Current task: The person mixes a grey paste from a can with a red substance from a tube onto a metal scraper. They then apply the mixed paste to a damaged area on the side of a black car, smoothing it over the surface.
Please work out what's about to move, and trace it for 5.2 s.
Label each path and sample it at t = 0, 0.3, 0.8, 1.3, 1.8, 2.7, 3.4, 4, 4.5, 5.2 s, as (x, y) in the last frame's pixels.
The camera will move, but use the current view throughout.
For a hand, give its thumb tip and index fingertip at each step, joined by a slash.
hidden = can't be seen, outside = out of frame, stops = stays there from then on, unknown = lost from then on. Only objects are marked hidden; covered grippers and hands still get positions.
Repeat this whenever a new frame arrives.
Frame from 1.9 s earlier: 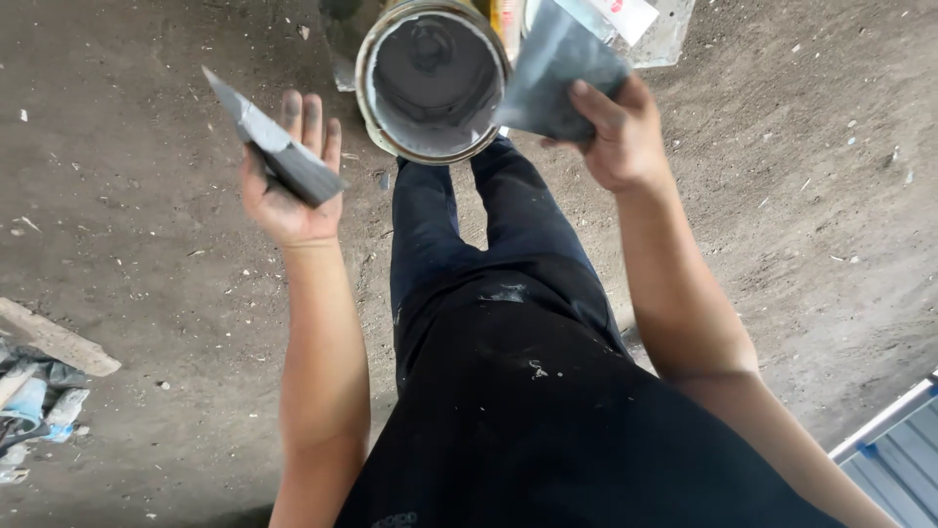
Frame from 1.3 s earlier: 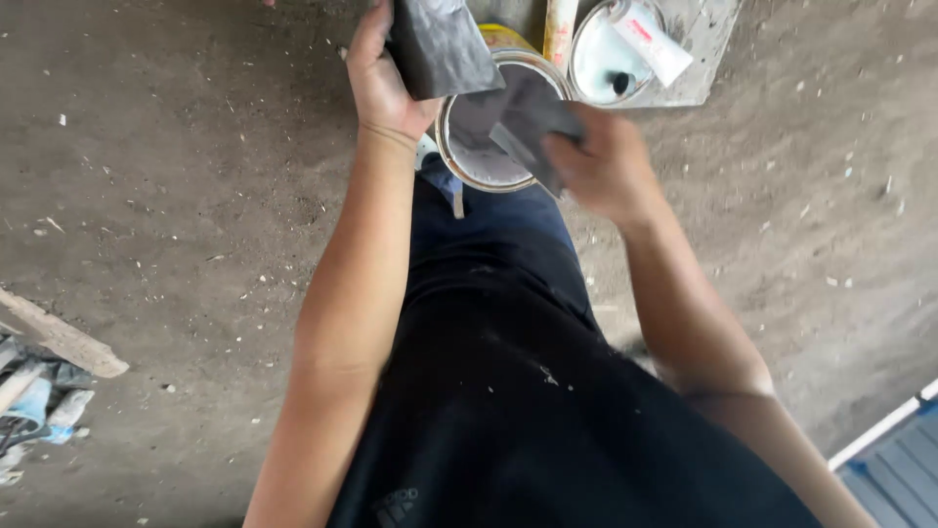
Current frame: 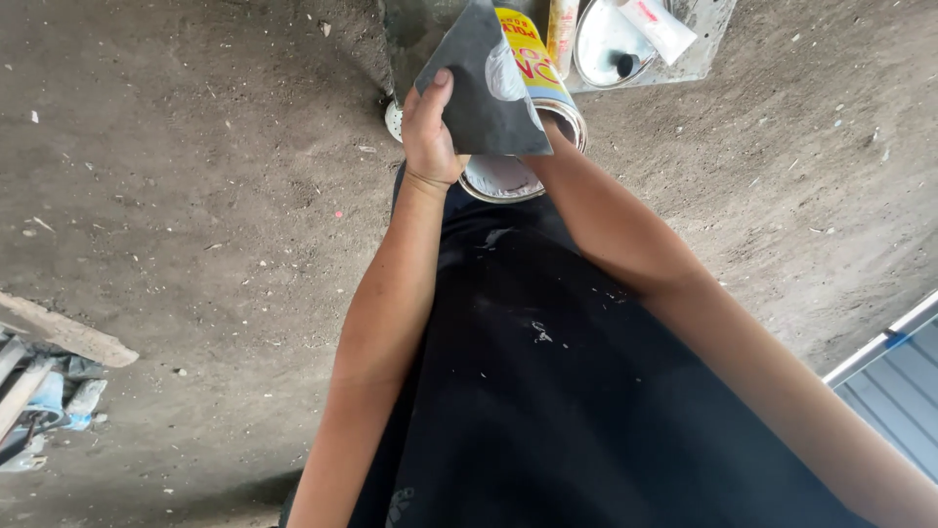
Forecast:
large metal scraper: (487, 97) (490, 100) (467, 99) (458, 100) (468, 71) (470, 210) (473, 292) (470, 331) (503, 331) (535, 251)
small metal scraper: hidden hidden hidden hidden (486, 125) (618, 292) (544, 420) (595, 342) (567, 367) (656, 422)
yellow can of grey paste: (522, 111) (525, 118) (525, 106) (524, 112) (528, 119) (526, 149) stops
left hand: (441, 75)/(457, 54) (445, 80)/(463, 62) (423, 83)/(438, 66) (420, 90)/(437, 67) (425, 50)/(447, 29) (421, 180)/(449, 157) (426, 289)/(446, 254) (413, 334)/(435, 284) (463, 316)/(484, 278) (480, 251)/(488, 216)
right hand: (480, 91)/(467, 72) (495, 88)/(472, 75) (487, 99)/(468, 98) (472, 107)/(465, 105) (521, 108)/(509, 94) (635, 320)/(641, 306) (543, 401)/(540, 431) (605, 357)/(581, 365) (564, 370)/(566, 392) (671, 445)/(679, 461)

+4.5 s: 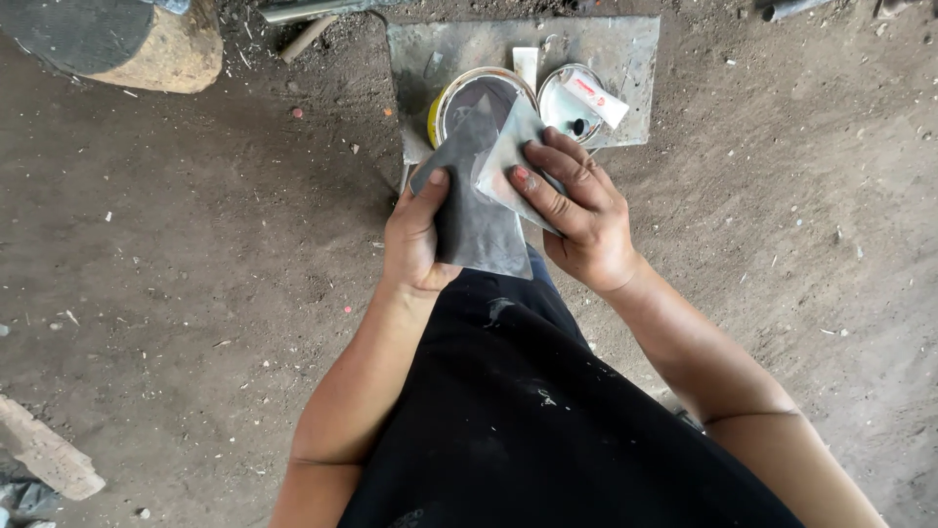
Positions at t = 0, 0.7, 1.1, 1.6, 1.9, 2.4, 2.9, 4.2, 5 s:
large metal scraper: (475, 202) (499, 158) (475, 146) (509, 195) (445, 165) (416, 102) (402, 179) (406, 108) (407, 104)
small metal scraper: (519, 167) (585, 157) (559, 185) (623, 113) (594, 122) (510, 183) (566, 125) hidden hidden
yellow can of grey paste: (478, 103) (478, 103) (478, 103) (478, 103) (478, 103) (478, 103) (478, 103) (477, 80) (480, 54)
left hand: (439, 172)/(456, 151) (454, 150)/(461, 133) (429, 147)/(430, 117) (470, 167)/(500, 153) (405, 137)/(430, 123) (396, 79)/(415, 60) (376, 163)/(396, 141) (377, 97)/(403, 73) (377, 96)/(404, 72)
right hand: (523, 201)/(516, 169) (614, 208)/(609, 177) (575, 211)/(559, 166) (669, 128)/(639, 91) (626, 133)/(602, 109) (535, 187)/(518, 169) (586, 133)/(573, 126) (432, 126)/(434, 124) (431, 124)/(430, 123)

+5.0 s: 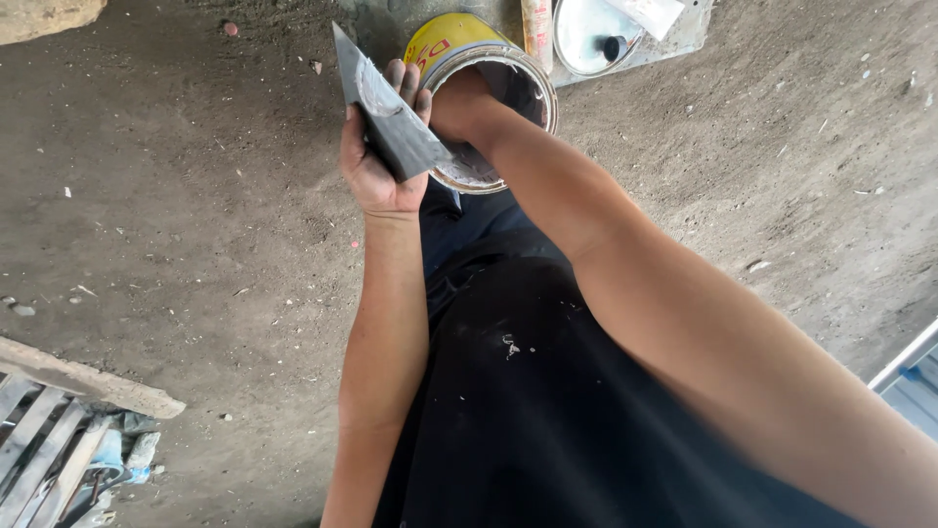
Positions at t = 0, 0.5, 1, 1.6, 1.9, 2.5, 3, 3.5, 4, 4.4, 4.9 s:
large metal scraper: (385, 111) (392, 114) (359, 115) (442, 183) (512, 264) (500, 277) (519, 332) (392, 178) (386, 159) (369, 125) (374, 109)
small metal scraper: hidden hidden hidden (572, 234) (595, 307) (603, 260) (609, 293) (680, 94) (592, 79) (544, 161) hidden
yellow can of grey paste: (484, 100) (469, 112) (476, 178) (476, 178) (476, 178) (476, 178) (476, 178) (476, 178) (476, 178) (476, 178) (460, 160)
left hand: (345, 110)/(372, 65) (347, 116)/(374, 66) (317, 117)/(341, 74) (368, 164)/(379, 128) (458, 243)/(483, 195) (442, 268)/(454, 211) (444, 328)/(481, 248) (297, 156)/(319, 103) (346, 158)/(359, 130) (321, 132)/(346, 94) (329, 116)/(349, 73)
right hand: (416, 95)/(414, 85) (421, 98)/(415, 83) (470, 157)/(464, 146) (592, 266)/(561, 263) (561, 333)/(579, 367) (603, 286)/(582, 303) (612, 287)/(625, 313) (657, 124)/(688, 69) (598, 92)/(615, 53) (551, 169)/(526, 135) (457, 85)/(469, 89)

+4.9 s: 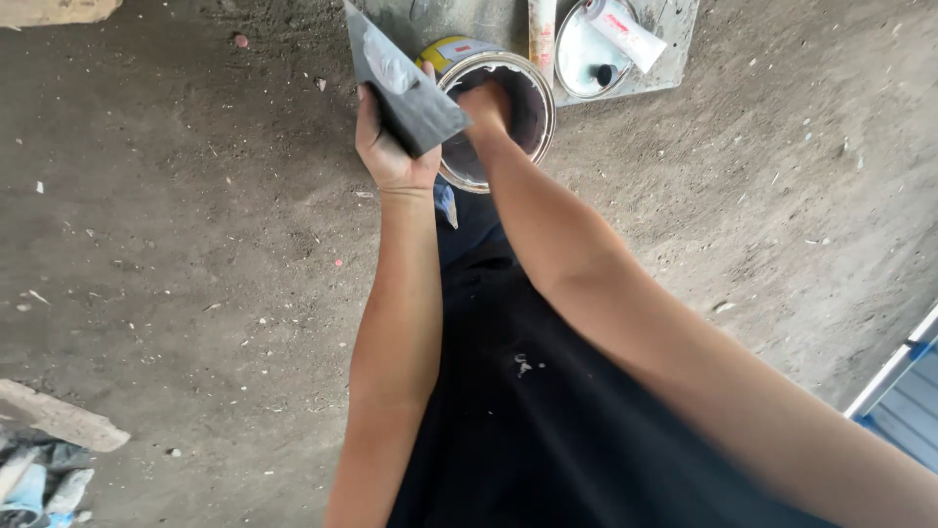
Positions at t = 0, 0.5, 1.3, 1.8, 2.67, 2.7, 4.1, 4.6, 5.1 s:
large metal scraper: (400, 88) (391, 87) (396, 85) (331, 86) (521, 228) (522, 227) (405, 152) (391, 118) (402, 124)
small metal scraper: hidden hidden hidden (499, 136) (612, 222) (615, 219) (590, 125) (474, 129) hidden
yellow can of grey paste: (490, 114) (495, 80) (516, 83) (514, 141) (514, 141) (514, 141) (514, 141) (514, 141) (490, 94)
left hand: (359, 89)/(381, 54) (354, 81)/(372, 56) (351, 75)/(375, 46) (264, 74)/(293, 39) (480, 189)/(499, 144) (480, 190)/(498, 146) (358, 153)/(383, 116) (349, 117)/(374, 93) (355, 119)/(377, 88)
right hand: (460, 101)/(471, 106) (454, 100)/(462, 94) (415, 120)/(419, 95) (533, 160)/(497, 125) (595, 264)/(598, 260) (592, 258)/(602, 252) (623, 133)/(587, 98) (501, 151)/(486, 139) (455, 89)/(468, 80)

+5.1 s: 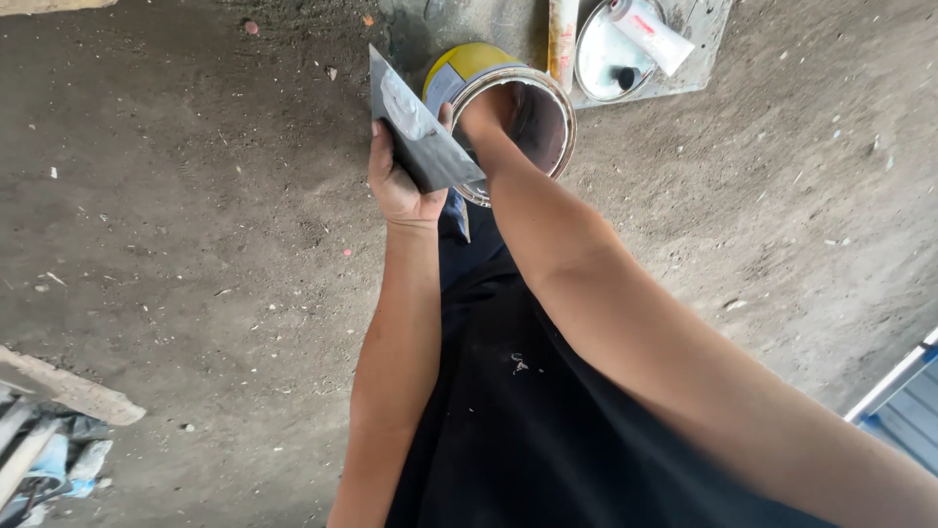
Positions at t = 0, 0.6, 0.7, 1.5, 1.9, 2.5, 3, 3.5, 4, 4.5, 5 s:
large metal scraper: (416, 129) (411, 122) (410, 120) (525, 216) (563, 272) (553, 282) (442, 108) (420, 189) (458, 142) (420, 147) (426, 149)
small metal scraper: hidden hidden hidden (633, 284) (646, 310) (675, 251) (602, 199) (688, 130) hidden hidden hidden
yellow can of grey paste: (503, 123) (515, 104) (520, 112) (569, 275) (569, 275) (569, 275) (569, 275) (569, 275) (569, 275) (558, 151) (544, 137)
left hand: (370, 124)/(392, 94) (368, 118)/(388, 93) (367, 114)/(388, 87) (465, 186)/(502, 153) (521, 241)/(541, 195) (504, 258)/(526, 205) (385, 93)/(409, 70) (384, 184)/(411, 159) (409, 131)/(449, 108) (384, 143)/(409, 128) (391, 140)/(414, 119)
right hand: (469, 82)/(482, 72) (430, 117)/(449, 89) (433, 116)/(444, 97) (650, 305)/(658, 313) (624, 339)/(631, 358) (660, 287)/(644, 310) (635, 200)/(595, 176) (711, 144)/(690, 121) (510, 146)/(507, 110) (466, 70)/(470, 63) (444, 123)/(449, 113)

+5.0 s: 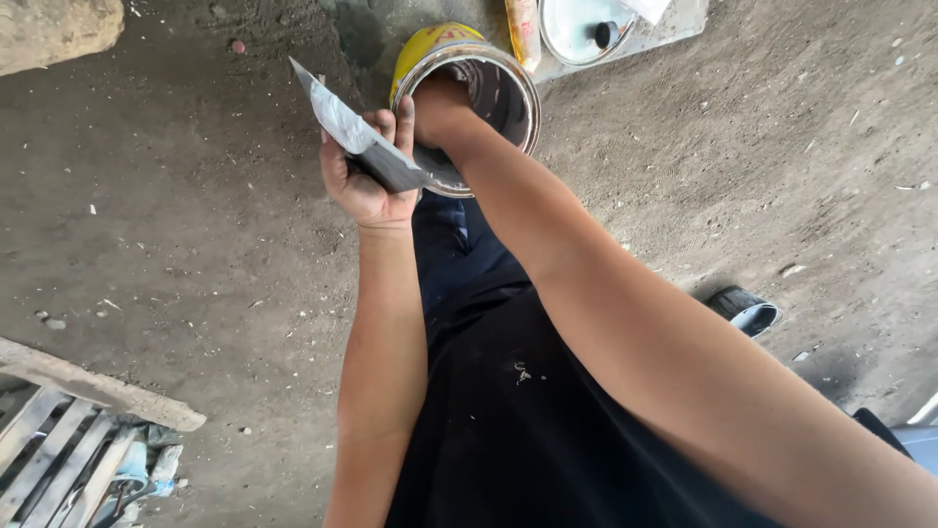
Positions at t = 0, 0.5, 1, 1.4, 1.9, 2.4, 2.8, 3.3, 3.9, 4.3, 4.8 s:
large metal scraper: (361, 138) (332, 150) (458, 277) (527, 344) (741, 291) (789, 451) (898, 451) outside (859, 330) (733, 366) (358, 237)
small metal scraper: hidden (437, 134) (566, 318) (626, 356) outside (854, 380) outside (890, 364) outside (784, 338) (682, 205)
left hand: (325, 133)/(341, 109) (283, 149)/(298, 109) (373, 257)/(430, 220) (459, 337)/(480, 288) (661, 297)/(689, 262) (724, 492)/(719, 443) (913, 476)/outside outside (798, 349)/(792, 293) (662, 408)/(658, 331) (290, 267)/(301, 229)
right hand: (404, 111)/(411, 101) (468, 151)/(450, 135) (562, 318)/(552, 371) (646, 373)/(614, 406) outside (842, 411)/(830, 381) (921, 462)/outside (848, 359)/(855, 344) outside (763, 353)/(758, 326) (743, 194)/(687, 189)

